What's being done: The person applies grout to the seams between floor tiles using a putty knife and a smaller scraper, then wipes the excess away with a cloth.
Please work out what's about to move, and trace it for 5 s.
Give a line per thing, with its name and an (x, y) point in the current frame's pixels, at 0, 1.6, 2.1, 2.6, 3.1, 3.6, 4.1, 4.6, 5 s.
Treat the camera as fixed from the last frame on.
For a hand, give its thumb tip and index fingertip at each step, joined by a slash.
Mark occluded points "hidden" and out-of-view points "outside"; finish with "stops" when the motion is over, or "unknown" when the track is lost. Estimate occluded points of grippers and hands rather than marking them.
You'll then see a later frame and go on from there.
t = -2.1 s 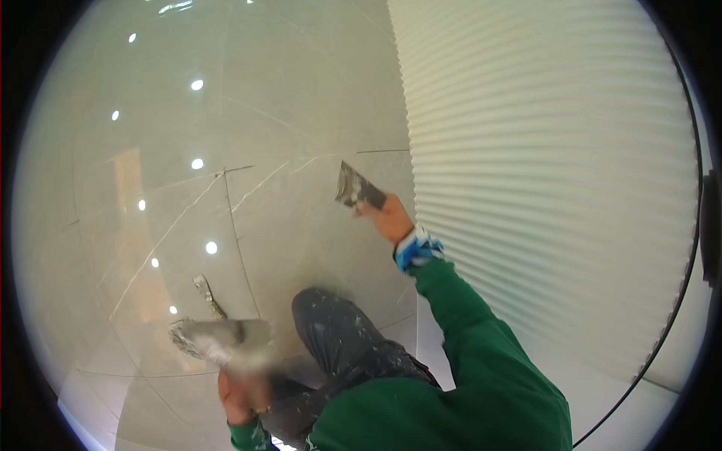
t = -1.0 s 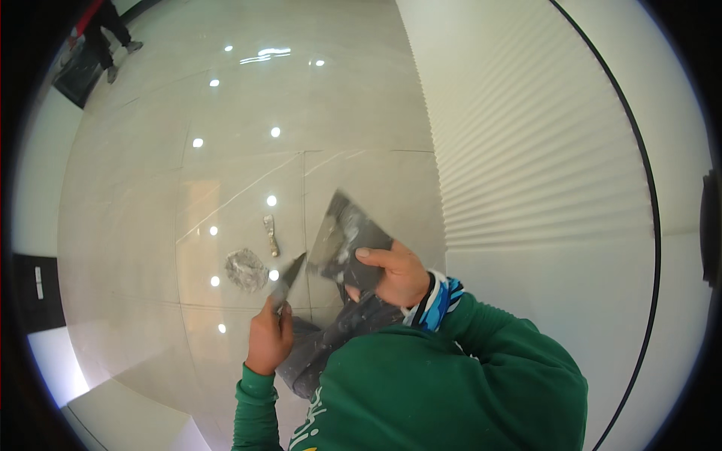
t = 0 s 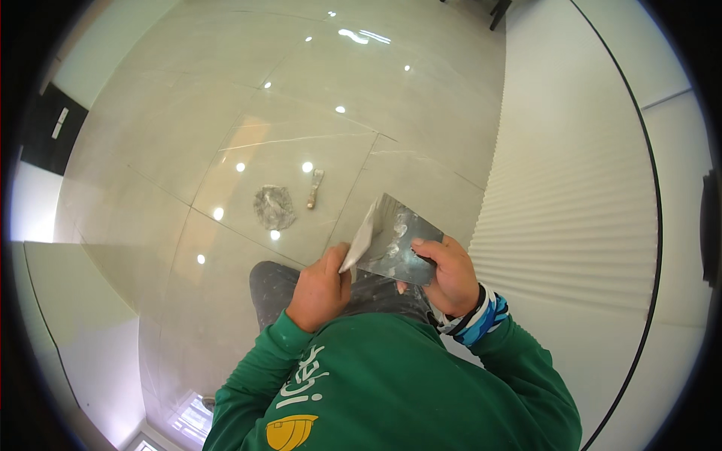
wide putty knife with wooden handle: (361, 241) (244, 300) (238, 304) (237, 301) (228, 306) (238, 264) (340, 201) (345, 242) (284, 274)
dark flat rectangular scraper: (404, 241) (425, 189) (413, 178) (393, 163) (454, 186) (387, 155) (387, 196) (384, 249) (367, 237)
left hand: (345, 269)/(346, 246) (244, 322)/(247, 313) (240, 324)/(243, 314) (237, 325)/(240, 316) (226, 328)/(230, 317) (238, 285)/(244, 281) (321, 229)/(336, 224) (327, 265)/(333, 243) (279, 307)/(285, 285)
right hand: (418, 241)/(403, 248) (425, 197)/(425, 187) (415, 187)/(414, 178) (396, 175)/(394, 163) (446, 187)/(448, 191) (380, 163)/(382, 166) (397, 212)/(379, 178) (403, 242)/(379, 244) (368, 263)/(355, 234)

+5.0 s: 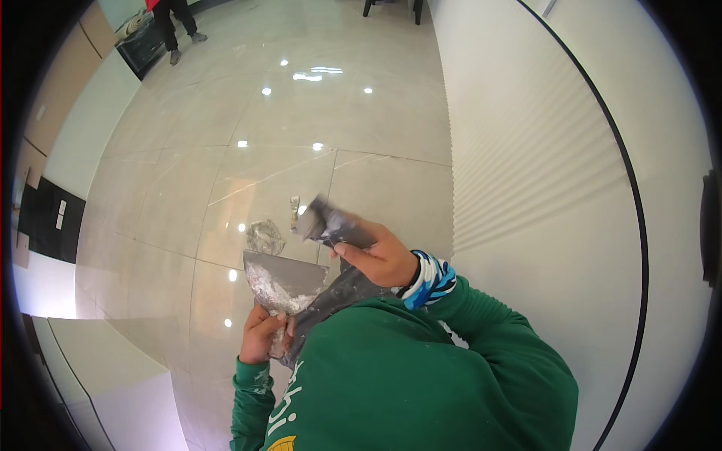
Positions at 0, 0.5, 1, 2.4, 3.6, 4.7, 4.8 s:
wide putty knife with wooden handle: (282, 283) (291, 284) (273, 273) (245, 341) (246, 343) (312, 233) (325, 235)
dark flat rectangular scraper: (333, 225) (348, 240) (346, 253) (441, 183) hidden (339, 207) (346, 213)
left hand: (282, 312)/(286, 294) (298, 317)/(306, 314) (284, 304)/(286, 292) (262, 358)/(257, 357) (263, 360)/(259, 359) (305, 249)/(311, 251) (315, 254)/(321, 255)
right hand: (340, 249)/(321, 225) (378, 246)/(338, 242) (366, 258)/(338, 255) (433, 190)/(435, 190) (393, 178)/(396, 181) (354, 216)/(334, 194) (364, 225)/(336, 202)

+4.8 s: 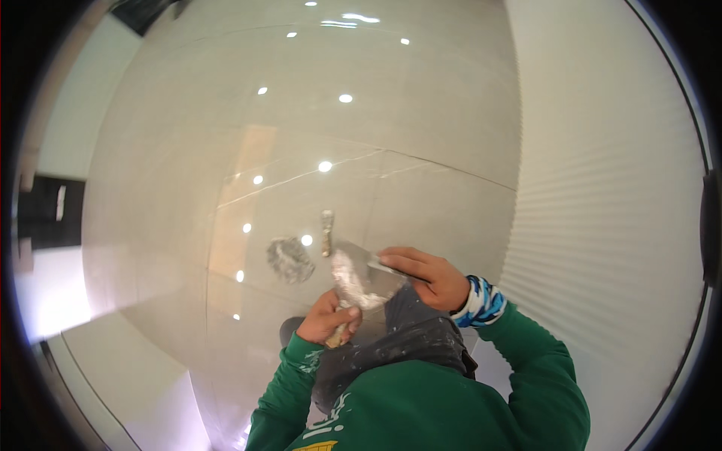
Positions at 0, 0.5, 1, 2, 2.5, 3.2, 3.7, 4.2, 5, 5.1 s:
wide putty knife with wooden handle: (361, 278) (359, 320) (361, 346) (349, 358) (292, 312) (247, 258) (250, 219) (268, 230) (256, 216) (259, 202)
dark flat rectangular scraper: (390, 267) (388, 316) (394, 324) (378, 332) (319, 288) (271, 255) (273, 218) (290, 226) (281, 219) (285, 206)
crumpled gray cloth: (290, 259) (290, 259) (290, 259) (290, 259) (290, 259) (304, 251) (353, 148) (338, 150) (409, 160) (416, 155)
left hand: (351, 306)/(355, 299) (352, 338)/(347, 330) (361, 377)/(367, 360) (362, 382)/(365, 379) (313, 334)/(313, 319) (261, 264)/(259, 260) (263, 227)/(263, 226) (280, 234)/(281, 234) (268, 226)/(269, 226) (271, 214)/(271, 213)
right hand: (409, 278)/(380, 258) (403, 307)/(386, 313) (412, 329)/(382, 329) (401, 331)/(365, 328) (324, 306)/(317, 300) (319, 252)/(312, 237) (354, 156)/(362, 143) (344, 154)/(342, 140) (410, 167)/(412, 155) (411, 164)/(416, 152)

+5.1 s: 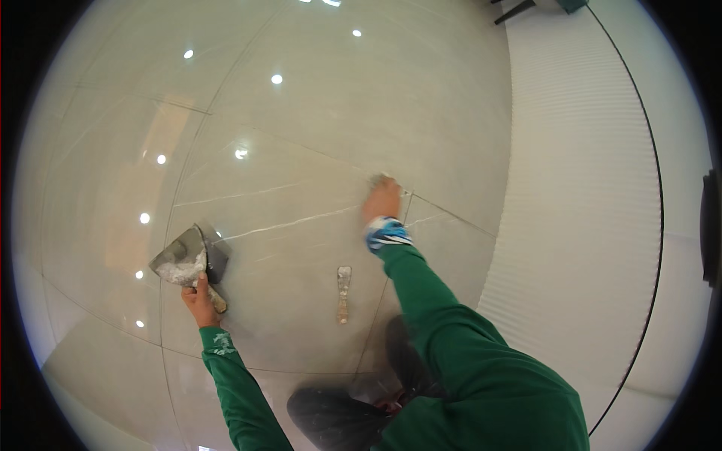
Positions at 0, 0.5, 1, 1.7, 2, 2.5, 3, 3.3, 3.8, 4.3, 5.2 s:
wide putty knife with wooden handle: (182, 259) (166, 268) (217, 351) (157, 409) (127, 287) (151, 286) (131, 396) (117, 353) (95, 252) (112, 319) hidden
dark flat rectangular scraper: (215, 260) (196, 267) (252, 355) (198, 418) (171, 305) (195, 309) (167, 401) (162, 369) (153, 275) (119, 345) hidden
crumpled gray cloth: (381, 184) (334, 161) (368, 151) (377, 174) (375, 174) (359, 168) (373, 97) (410, 104) (375, 165) (359, 184) (418, 265)
left hand: (201, 275)/(199, 271) (184, 281)/(180, 275) (244, 376)/(238, 367) (182, 431)/(175, 417) (159, 323)/(160, 315) (170, 318)/(165, 304) (158, 409)/(156, 399) (141, 374)/(130, 360) (120, 293)/(112, 275) (143, 345)/(131, 330) unknown
right hand: (371, 191)/(376, 175) (348, 162)/(344, 153) (364, 168)/(365, 154) (369, 178)/(373, 168) (378, 165)/(381, 164) (365, 166)/(363, 160) (376, 100)/(379, 82) (411, 101)/(416, 88) (376, 178)/(367, 157) (361, 193)/(349, 176) (438, 307)/(440, 283)

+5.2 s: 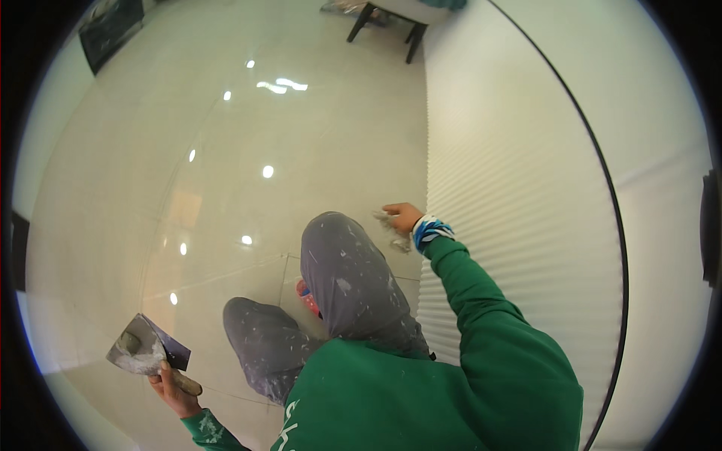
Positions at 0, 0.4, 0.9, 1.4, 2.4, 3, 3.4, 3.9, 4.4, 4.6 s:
wide putty knife with wooden handle: (138, 348) (30, 273) (38, 255) (62, 219) (58, 283) (81, 276) (68, 297) (75, 259) (106, 248) (123, 255)
dark flat rectangular scraper: (173, 351) (47, 284) (48, 267) (95, 226) (63, 265) (52, 256) (70, 273) (70, 250) (177, 212) (204, 215)
crumpled gray cloth: (391, 225) (401, 203) (406, 189) stops
left hand: (161, 363)/(157, 353) (42, 295)/(42, 284) (44, 281)/(49, 272) (64, 251)/(72, 251) (56, 313)/(70, 317) (84, 308)/(78, 292) (67, 322)/(79, 319) (79, 280)/(84, 281) (116, 255)/(119, 258) (132, 257)/(134, 260)
right hand: (382, 219)/(380, 209) (270, 173)/(290, 176) (55, 320)/(56, 278) (87, 230)/(101, 213) (82, 281)/(46, 245) (51, 257)/(52, 249) (87, 280)/(56, 267) (79, 254)/(66, 254) (182, 218)/(177, 210) (207, 219)/(205, 210)

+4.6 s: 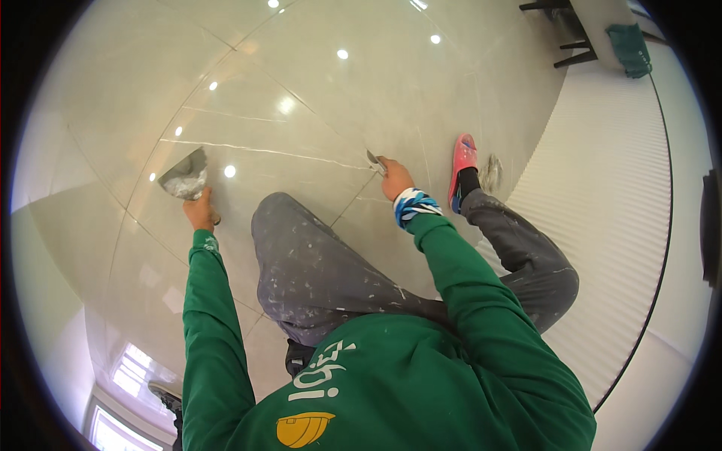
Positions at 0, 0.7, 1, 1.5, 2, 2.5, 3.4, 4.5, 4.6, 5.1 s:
wide putty knife with wooden handle: (186, 177) (193, 156) (191, 162) (194, 162) (191, 161) (190, 157) (184, 168) (269, 187) (293, 200) (357, 399)
dark flat rectangular scraper: (377, 163) (360, 152) (357, 148) (350, 147) (331, 135) (320, 117) (287, 114) (381, 154) (343, 173) (509, 291)
left hand: (208, 184)/(205, 186) (211, 163)/(201, 163) (210, 168)/(199, 167) (211, 170)/(199, 171) (205, 170)/(195, 172) (204, 172)/(194, 172) (198, 178)/(187, 179) (282, 221)/(281, 222) (298, 245)/(299, 243) (375, 428)/(360, 412)
right hand: (386, 172)/(378, 155) (363, 169)/(364, 151) (359, 168)/(360, 150) (350, 163)/(351, 147) (330, 150)/(332, 135) (319, 137)/(321, 121) (295, 117)/(286, 113) (400, 166)/(374, 147) (391, 182)/(346, 168) (502, 323)/(487, 290)

